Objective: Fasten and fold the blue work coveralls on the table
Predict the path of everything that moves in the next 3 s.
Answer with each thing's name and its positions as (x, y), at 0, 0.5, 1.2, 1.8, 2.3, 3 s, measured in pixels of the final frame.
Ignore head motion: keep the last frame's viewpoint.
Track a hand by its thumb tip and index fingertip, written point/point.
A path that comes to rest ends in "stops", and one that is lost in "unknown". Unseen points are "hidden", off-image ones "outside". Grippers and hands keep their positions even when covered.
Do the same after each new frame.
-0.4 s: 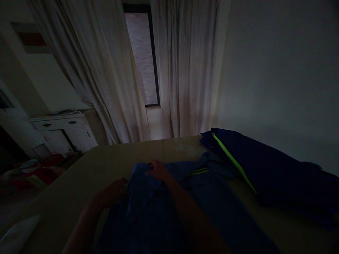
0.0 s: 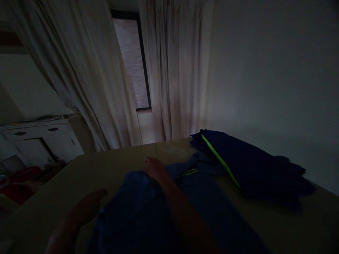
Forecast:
blue work shirt with neon chest stripes: (167, 212) (173, 208) (178, 197) (173, 200) (169, 204) (165, 205)
left hand: (111, 192)/(113, 190) (154, 193)/(154, 180) (193, 169)/(191, 164) (209, 180)/(206, 171) (206, 179)/(206, 170) (210, 184)/(209, 176)
right hand: (146, 170)/(145, 162) (208, 159)/(206, 155) (211, 147)/(209, 149) (213, 154)/(212, 152) (208, 155)/(205, 150) (195, 180)/(191, 171)

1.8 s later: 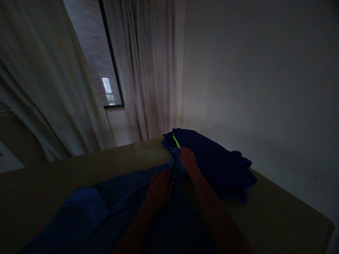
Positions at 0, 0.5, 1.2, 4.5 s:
blue work shirt with neon chest stripes: (132, 213) (126, 220) (119, 223) outside
left hand: (173, 182)/(172, 172) (170, 182)/(172, 171) (174, 187)/(174, 178) outside
right hand: (180, 154)/(180, 151) (174, 155)/(172, 150) (157, 185)/(155, 175) (185, 210)/(180, 191)

